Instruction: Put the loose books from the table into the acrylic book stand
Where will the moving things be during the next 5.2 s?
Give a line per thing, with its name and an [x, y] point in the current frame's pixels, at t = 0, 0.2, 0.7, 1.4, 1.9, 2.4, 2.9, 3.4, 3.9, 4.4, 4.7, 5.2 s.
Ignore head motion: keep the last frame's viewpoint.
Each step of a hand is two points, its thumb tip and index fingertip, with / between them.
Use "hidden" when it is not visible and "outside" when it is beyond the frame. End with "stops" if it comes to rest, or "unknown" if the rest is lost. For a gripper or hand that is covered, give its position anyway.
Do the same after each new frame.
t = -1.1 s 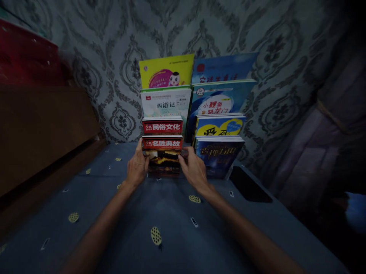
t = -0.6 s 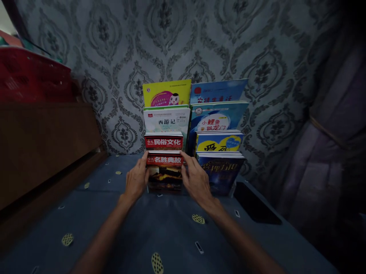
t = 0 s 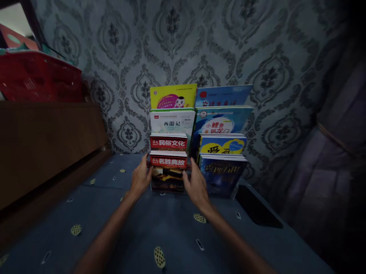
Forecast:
left hand: [151, 166]/[149, 153] [151, 166]/[154, 159] [151, 167]/[155, 165] [153, 164]/[156, 160] [153, 152]/[151, 143] [152, 135]/[154, 135] [183, 163]/[185, 151] [208, 171]/[202, 154] [207, 167]/[203, 151] [208, 170]/[201, 151] [201, 177]/[202, 160] [171, 143]/[171, 132]
right hand: [185, 171]/[186, 157] [183, 171]/[181, 162] [184, 172]/[181, 162] [181, 169]/[180, 157] [181, 155]/[184, 145] [185, 140]/[184, 135] [235, 158]/[234, 146] [244, 163]/[237, 159] [246, 157]/[237, 153] [252, 157]/[240, 154] [268, 168]/[258, 162] [266, 181]/[260, 172]

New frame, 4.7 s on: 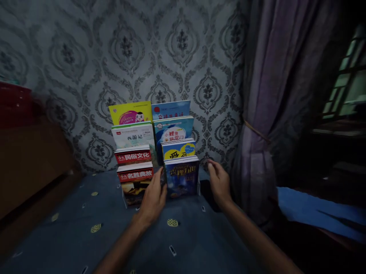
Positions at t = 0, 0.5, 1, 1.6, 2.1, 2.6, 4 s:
left hand: [162, 183]/[162, 167] [133, 157]/[133, 146] [133, 152]/[131, 142] [137, 144]/[136, 134] [124, 135]/[119, 121] [120, 138]/[115, 127] [118, 115]/[120, 117]
right hand: [208, 163]/[204, 160] [209, 174]/[206, 168] [226, 183]/[224, 178] [225, 188]/[223, 183] [225, 184]/[223, 179] [155, 147]/[153, 139] [163, 108]/[157, 100]

